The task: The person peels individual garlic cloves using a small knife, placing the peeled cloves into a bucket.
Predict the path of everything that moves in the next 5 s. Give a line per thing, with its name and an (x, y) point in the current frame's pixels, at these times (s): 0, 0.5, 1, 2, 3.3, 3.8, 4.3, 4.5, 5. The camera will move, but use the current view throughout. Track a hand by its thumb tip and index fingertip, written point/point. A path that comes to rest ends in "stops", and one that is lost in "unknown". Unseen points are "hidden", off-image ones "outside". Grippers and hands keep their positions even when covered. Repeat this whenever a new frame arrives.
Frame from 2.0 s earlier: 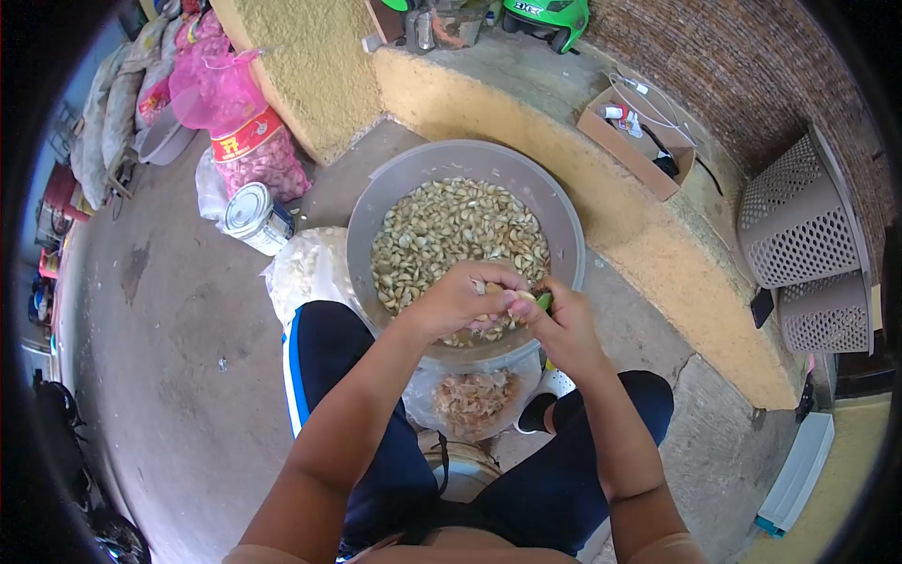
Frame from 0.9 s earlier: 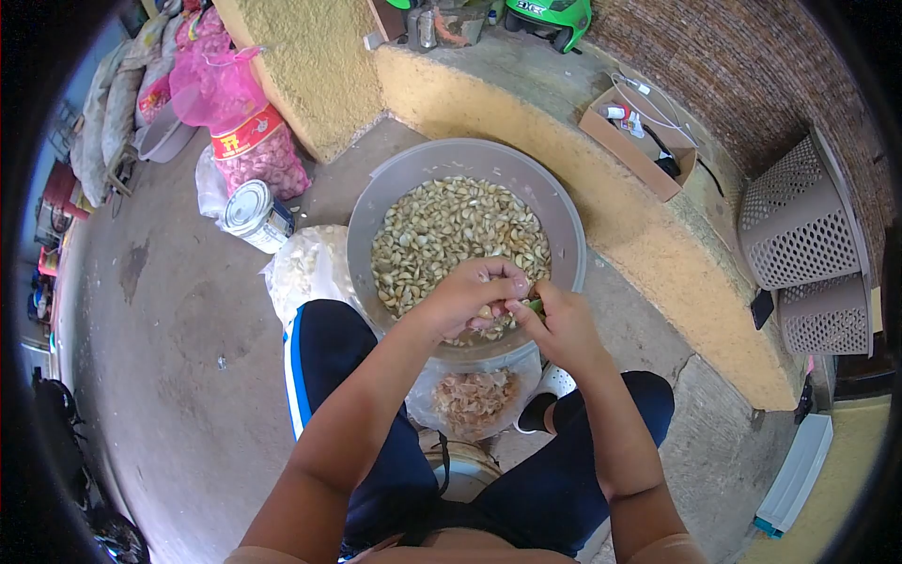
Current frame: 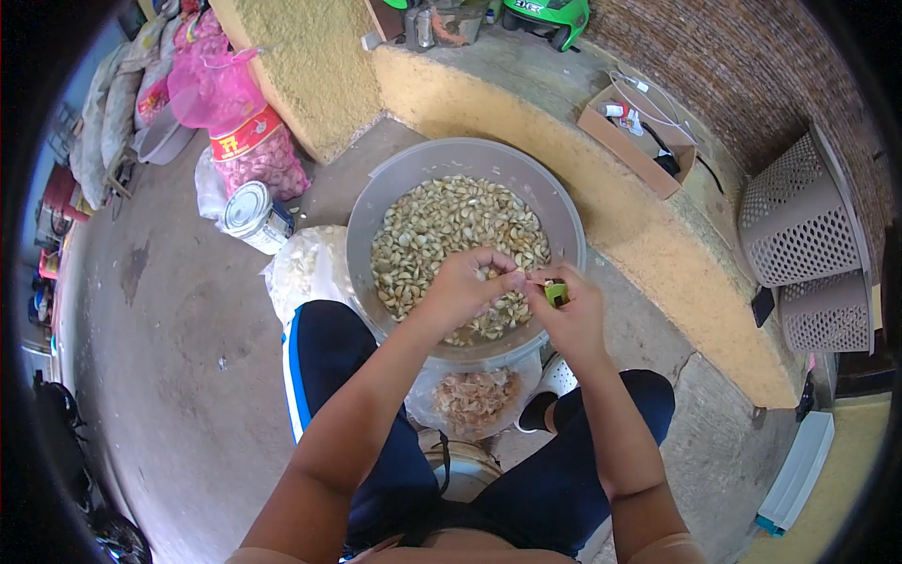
small yellow-green knife: (555, 295) (560, 296) (560, 293) (558, 296) (561, 306) (558, 310) (548, 315) stops
left hand: (520, 276)/(514, 277) (524, 286)/(518, 280) (523, 296)/(513, 286) (519, 305)/(512, 293) (511, 293)/(509, 288) (509, 299)/(504, 294) (508, 284)/(503, 281) (509, 282)/(504, 279) (496, 274)/(492, 269)

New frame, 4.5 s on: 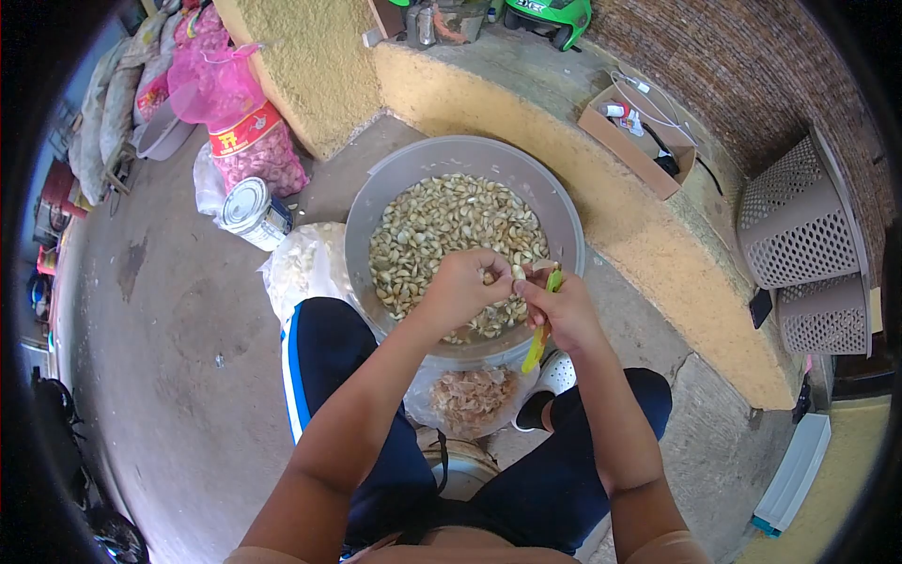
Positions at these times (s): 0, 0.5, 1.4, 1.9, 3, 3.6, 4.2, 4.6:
small yellow-green knife: (545, 312) (548, 313) (547, 309) (547, 312) (543, 307) (548, 312) (493, 307) (375, 334)
left hand: (509, 280)/(503, 277) (496, 272)/(492, 267) (504, 284)/(502, 279) (489, 265)/(485, 258) (504, 287)/(498, 282) (488, 263)/(482, 259) (480, 285)/(487, 283) (443, 362)/(449, 369)
right hand: (520, 282)/(518, 282) (531, 272)/(525, 273) (520, 280)/(524, 286) (536, 272)/(524, 262) (518, 279)/(515, 273) (522, 290)/(512, 277) (475, 321)/(478, 307) (371, 342)/(375, 330)

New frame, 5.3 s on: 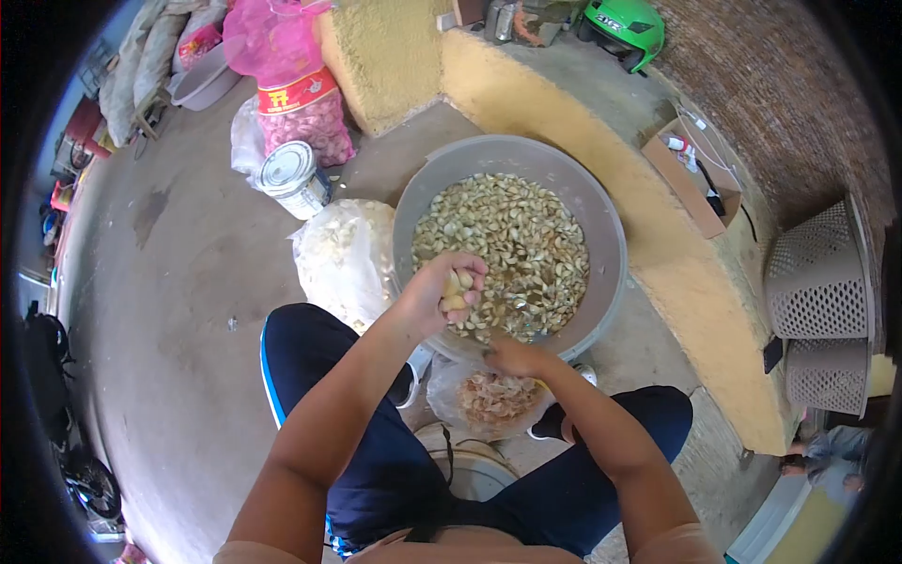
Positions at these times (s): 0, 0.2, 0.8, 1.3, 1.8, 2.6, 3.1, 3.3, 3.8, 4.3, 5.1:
small yellow-green knife: (540, 371) (571, 382) (611, 338) (613, 327) (609, 330) (601, 331) (602, 322) (601, 324) (605, 328) (609, 334) (623, 323)
garlic clove: hidden hidden hidden (599, 325) (598, 327) (587, 328) (591, 307) (592, 307) (598, 305) (589, 295) (595, 301)
handful of garlic cloves: (455, 292) (491, 293) (551, 306) (564, 333) (565, 336) (550, 336) (555, 328) (557, 328) (559, 332) (558, 319) (560, 327)
left hand: (468, 261)/(480, 272) (498, 264)/(515, 276) (582, 276)/(583, 281) (599, 317)/(598, 319) (598, 316)/(592, 322) (593, 313)/(583, 324) (589, 294)/(588, 304) (588, 293)/(589, 302) (593, 299)/(593, 305) (584, 284)/(586, 289) (590, 296)/(595, 293)
right hand: (481, 364)/(488, 366) (505, 393)/(519, 381) (596, 336)/(595, 327) (587, 339)/(597, 325) (585, 336)/(595, 326) (576, 337)/(595, 328) (580, 320)/(598, 322) (579, 322)/(601, 322) (583, 331)/(607, 326) (586, 337)/(607, 333) (597, 314)/(602, 307)

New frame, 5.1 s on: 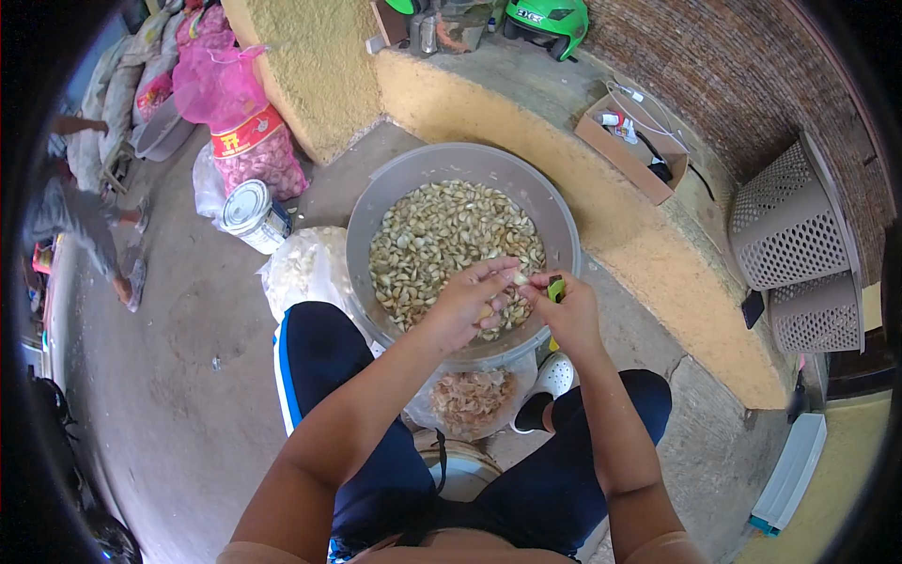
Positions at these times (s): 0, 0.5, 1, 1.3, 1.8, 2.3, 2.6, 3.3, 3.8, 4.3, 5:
small yellow-green knife: (555, 296) (560, 312) (546, 304) (545, 304) (556, 307) (543, 315) (529, 308) hidden hidden (529, 387) (536, 312)
garlic clove: (520, 279) (523, 293) (511, 289) (510, 291) (499, 285) (501, 284) (502, 289) hidden hidden hidden hidden
handful of garlic cloves: (488, 309) (485, 314) hidden hidden hidden (475, 316) (477, 320) hidden hidden (357, 324) (464, 299)
left hand: (510, 274)/(519, 272) (515, 282)/(524, 289) (524, 298)/(521, 285) (517, 301)/(520, 293) (503, 297)/(511, 298) (503, 294)/(513, 278) (503, 300)/(515, 284) (386, 323)/(382, 315) (298, 345)/(297, 344) (364, 299)/(384, 309) (479, 266)/(489, 269)
right hand: (524, 291)/(532, 285) (529, 302)/(533, 299) (525, 301)/(531, 296) (519, 305)/(523, 299) (529, 291)/(531, 287) (513, 303)/(520, 298) (505, 307)/(520, 296) (478, 389)/(483, 382) (475, 400)/(487, 388) (476, 385)/(475, 381) (509, 306)/(508, 295)

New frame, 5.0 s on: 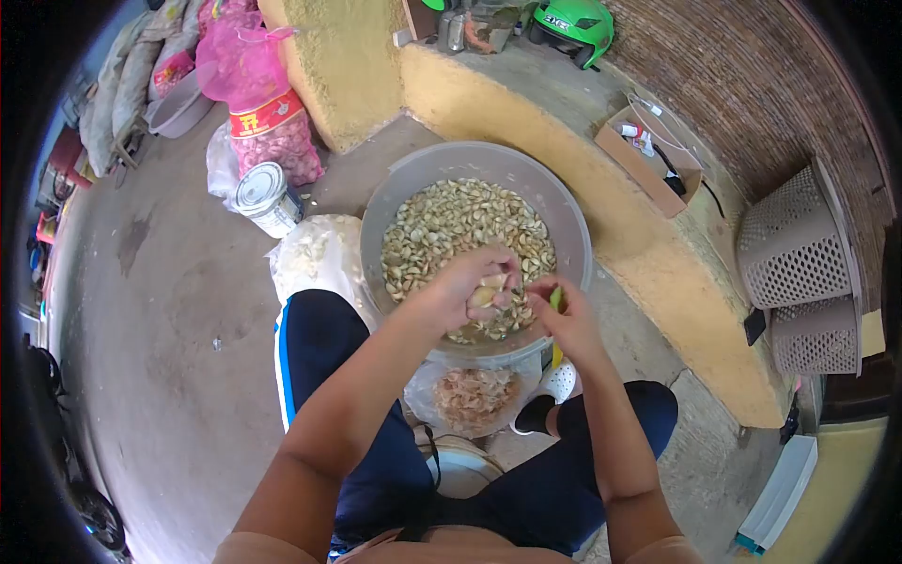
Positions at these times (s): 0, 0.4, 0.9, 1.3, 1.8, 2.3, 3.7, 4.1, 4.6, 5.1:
small yellow-green knife: (555, 310) (565, 306) (587, 311) (570, 303) (571, 302) (572, 302) (573, 307) (581, 308) (584, 302) (560, 319)
garlic clove: hidden (530, 287) (552, 284) (551, 285) (553, 289) (557, 285) (558, 292) (563, 291) (566, 290) (527, 265)
handful of garlic cloves: (488, 292) (512, 306) (507, 302) (511, 302) (517, 307) (524, 304) (525, 313) (535, 319) (531, 314) (504, 287)
left hand: (506, 260)/(514, 264) (527, 240)/(550, 276) (546, 271)/(556, 272) (549, 271)/(553, 272) (557, 277)/(561, 279) (555, 274)/(563, 275) (551, 278)/(563, 279) (551, 274)/(565, 281) (557, 278)/(569, 282) (516, 248)/(537, 253)
right hand: (530, 303)/(529, 292) (538, 294)/(540, 278) (562, 289)/(565, 280) (543, 306)/(553, 294) (541, 306)/(555, 299) (541, 299)/(560, 299) (540, 314)/(573, 302) (546, 313)/(582, 304) (553, 307)/(580, 300) (535, 324)/(561, 317)

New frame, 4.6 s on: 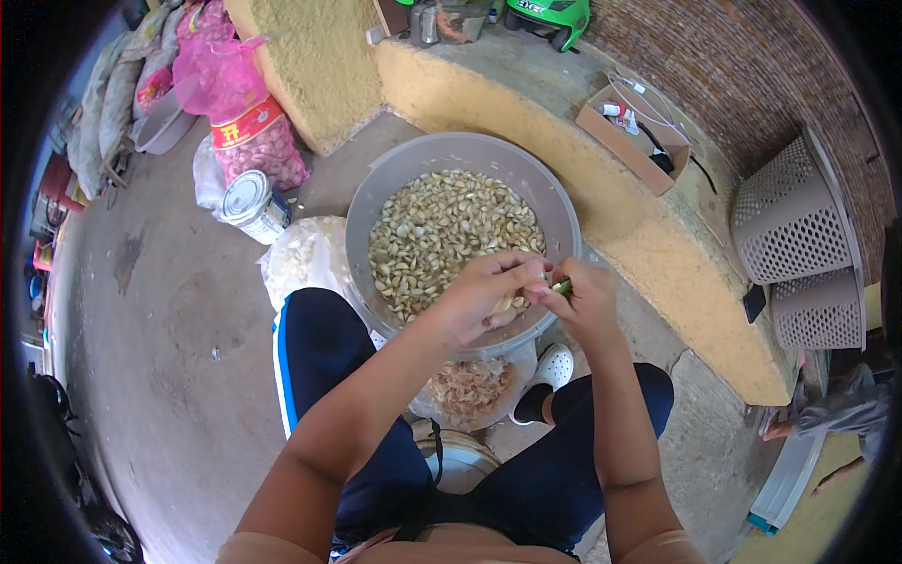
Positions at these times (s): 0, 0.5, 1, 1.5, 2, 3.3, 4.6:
small yellow-green knife: (561, 288) (539, 306) (562, 370) (540, 329) (539, 325) (546, 296) (561, 315)
garlic clove: (541, 276) (500, 252) (478, 257) (519, 275) (504, 277) (520, 284) (526, 285)
handful of garlic cloves: (506, 303) (477, 277) (456, 278) (473, 291) (489, 303) (501, 313) (501, 304)
left hand: (530, 264)/(545, 267) (486, 236)/(510, 240) (472, 248)/(490, 240) (509, 281)/(521, 260) (496, 265)/(517, 263) (512, 276)/(523, 281) (520, 272)/(527, 275)
right hand: (528, 295)/(557, 286) (513, 313)/(540, 304) (501, 374)/(506, 362) (527, 273)/(519, 288) (525, 278)/(522, 284) (516, 292)/(526, 287) (542, 275)/(544, 267)

